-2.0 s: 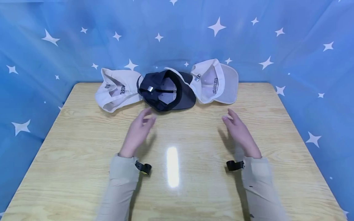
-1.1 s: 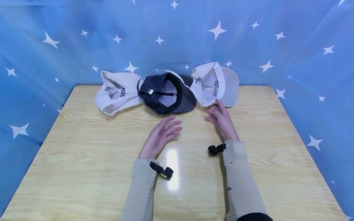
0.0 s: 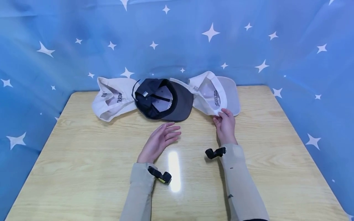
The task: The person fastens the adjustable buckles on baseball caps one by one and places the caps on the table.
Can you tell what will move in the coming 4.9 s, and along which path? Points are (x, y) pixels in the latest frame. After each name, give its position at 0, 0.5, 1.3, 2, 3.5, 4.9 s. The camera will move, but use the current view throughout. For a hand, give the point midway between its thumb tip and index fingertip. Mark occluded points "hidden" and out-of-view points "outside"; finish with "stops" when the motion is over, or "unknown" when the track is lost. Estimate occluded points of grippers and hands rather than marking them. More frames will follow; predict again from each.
white baseball cap with black lettering: (214, 95) (218, 101) (185, 116) (184, 119) (197, 116) (195, 114)
left hand: (174, 125) (174, 125) (175, 127) (176, 125) (170, 121) (199, 138)
right hand: (224, 111) (229, 120) (202, 130) (211, 115) (225, 115) (215, 116)

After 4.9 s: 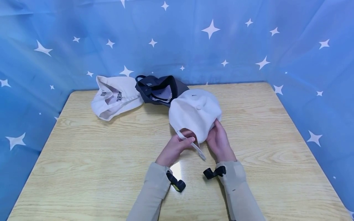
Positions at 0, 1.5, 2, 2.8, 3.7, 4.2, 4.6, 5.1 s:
white baseball cap with black lettering: (195, 112) (187, 113) (193, 112) (197, 113) (199, 114) (200, 112) (198, 111) (195, 112)
left hand: (199, 137) (186, 132) (198, 145) (204, 158) (203, 163) (198, 156) (190, 138) (182, 128)
right hand: (215, 115) (197, 128) (208, 129) (218, 128) (221, 131) (223, 130) (216, 130) (201, 128)

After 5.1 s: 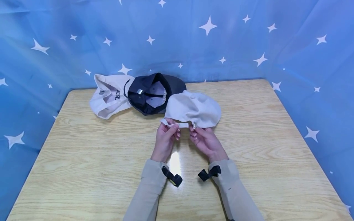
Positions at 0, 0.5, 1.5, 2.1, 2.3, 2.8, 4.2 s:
right hand: (199, 125) (198, 123) (196, 123) (195, 123) (194, 124) (191, 125) (195, 124)

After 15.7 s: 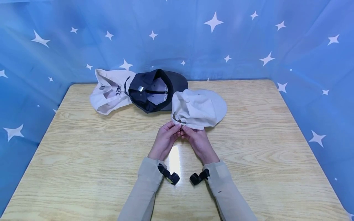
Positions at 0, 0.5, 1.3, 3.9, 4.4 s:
white baseball cap with black lettering: (198, 109) (198, 109) (199, 111) (237, 117) (236, 117)
left hand: (185, 125) (185, 125) (177, 117) (217, 120) (200, 114)
right hand: (188, 126) (189, 124) (207, 114) unknown

